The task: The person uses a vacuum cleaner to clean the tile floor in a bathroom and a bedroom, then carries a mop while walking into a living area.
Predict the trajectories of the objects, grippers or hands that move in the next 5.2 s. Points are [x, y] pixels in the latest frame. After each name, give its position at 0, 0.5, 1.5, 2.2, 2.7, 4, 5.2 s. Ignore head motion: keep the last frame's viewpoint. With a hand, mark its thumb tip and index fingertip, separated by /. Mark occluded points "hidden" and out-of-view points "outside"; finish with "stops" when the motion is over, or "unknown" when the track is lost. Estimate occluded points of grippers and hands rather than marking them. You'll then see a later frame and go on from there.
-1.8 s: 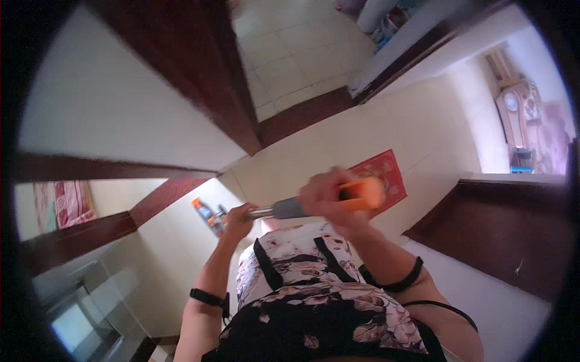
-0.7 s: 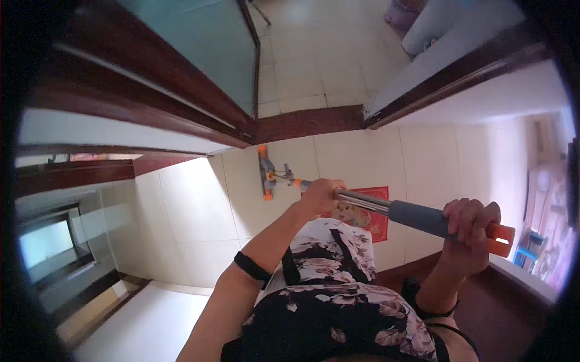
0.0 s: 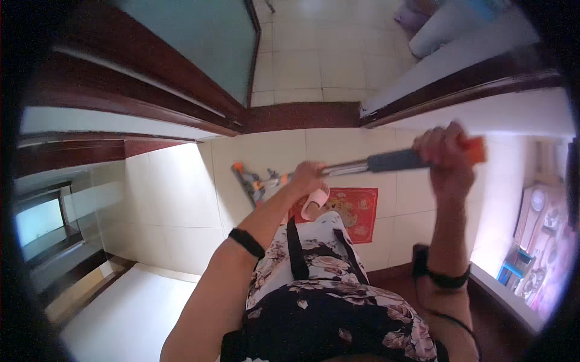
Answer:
gray and orange sponge mop: [317, 172] [382, 69] [380, 142] [398, 62] [378, 174] [371, 62] outside
left hand: [324, 176]/[324, 170] [367, 79]/[360, 81] [367, 152]/[367, 149] [389, 85]/[393, 82] [367, 202]/[373, 203] [380, 112]/[375, 93] outside

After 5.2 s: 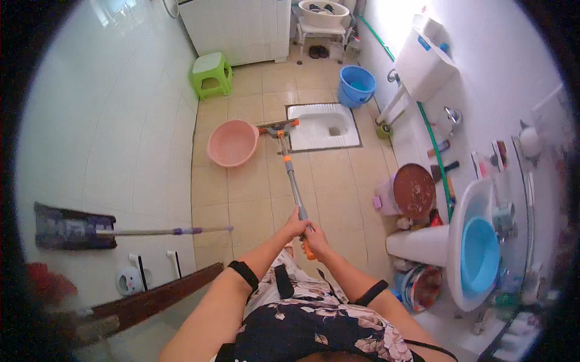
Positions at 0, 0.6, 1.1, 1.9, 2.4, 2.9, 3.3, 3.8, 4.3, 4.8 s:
gray and orange sponge mop: [291, 172] [291, 95] [309, 92] [301, 71] [299, 83] [312, 124] [268, 79] [314, 127] [311, 86] [331, 84]
left hand: [311, 221]/[300, 205] [300, 123]/[295, 121] [336, 127]/[325, 128] [315, 102]/[308, 99] [312, 114]/[296, 104] [327, 147]/[326, 150] [274, 99]/[271, 102] [334, 146]/[329, 148] [317, 106]/[317, 109] [341, 112]/[339, 114]
right hand: [305, 225]/[301, 224] [297, 124]/[295, 126] [338, 125]/[336, 124] [318, 110]/[322, 104] [316, 116]/[321, 111] [352, 164]/[355, 154] [281, 104]/[284, 102] [371, 159]/[370, 163] [336, 117]/[339, 113] [379, 78]/[370, 88]

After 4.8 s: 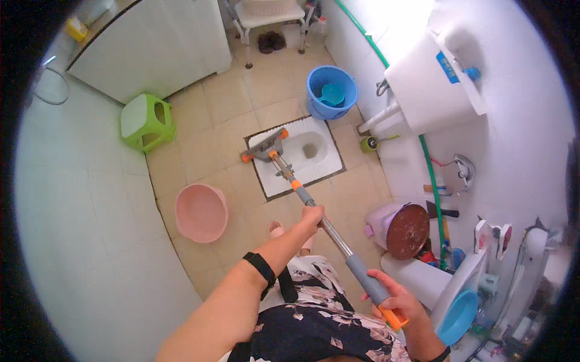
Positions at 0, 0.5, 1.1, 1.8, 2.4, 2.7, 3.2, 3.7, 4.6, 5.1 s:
gray and orange sponge mop: [306, 198] [390, 193] [457, 163] [448, 162] hidden hidden hidden hidden hidden hidden
purple flat mop: [185, 353] [185, 353] [185, 353] [185, 353] [185, 353] [185, 353] [185, 353] outside outside outside
left hand: [322, 206]/[320, 208] [373, 166]/[373, 170] [451, 159]/[450, 149] [440, 169]/[436, 161] [318, 272]/[329, 261] [256, 343]/[259, 334] outside [174, 348]/[171, 348] outside outside
right hand: [384, 305]/[370, 276] [458, 235]/[470, 226] [486, 138]/[487, 140] [454, 167]/[449, 157] [311, 285]/[316, 275] [255, 353]/[258, 344] outside outside outside outside

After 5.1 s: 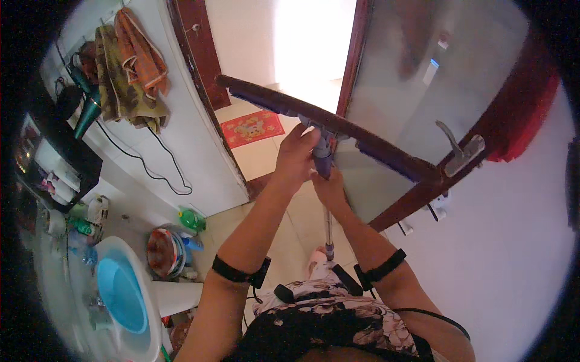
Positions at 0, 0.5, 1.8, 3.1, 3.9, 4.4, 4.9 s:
purple flat mop: [326, 206] [314, 116] [249, 85] [264, 82] [256, 42] [261, 48] [257, 49]
left hand: [312, 126]/[316, 121] [315, 119]/[313, 116] [255, 87]/[254, 91] [250, 57]/[251, 61] [244, 8]/[258, 19] [260, 19]/[270, 26] [252, 13]/[262, 20]
right hand: [311, 171]/[313, 175] [297, 76]/[303, 83] [277, 102]/[282, 104] [259, 76]/[259, 77] [256, 67]/[259, 67] [261, 70]/[264, 70] [261, 74]/[263, 73]

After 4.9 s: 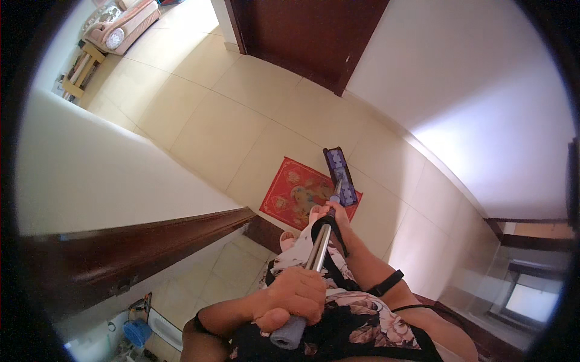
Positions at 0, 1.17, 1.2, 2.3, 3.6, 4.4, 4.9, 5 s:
purple flat mop: [330, 214] [319, 112] [318, 110] [189, 28] [159, 2] outside outside outside
left hand: [292, 310]/[309, 316] [298, 72]/[316, 121] [295, 65]/[314, 116] [146, 1]/[152, 10] outside outside outside outside
right hand: [331, 198]/[331, 204] [325, 124]/[323, 130] [324, 121]/[322, 127] [216, 51]/[215, 54] [177, 15]/[172, 20] outside outside outside

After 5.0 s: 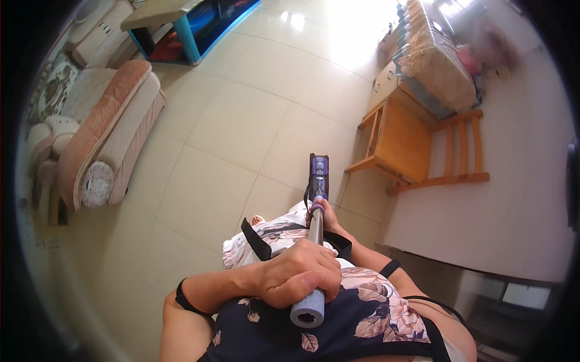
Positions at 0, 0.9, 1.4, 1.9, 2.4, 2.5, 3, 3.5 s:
purple flat mop: [317, 213] [334, 45] [334, 16] [338, 1] outside outside outside outside
left hand: [318, 283]/[318, 294] [343, 4]/[341, 14] outside outside outside outside outside outside
right hand: [319, 198]/[312, 208] [333, 71]/[324, 77] [337, 48]/[330, 51] [341, 27]/[335, 29] [358, 10]/[354, 11] [360, 10]/[356, 11] outside outside

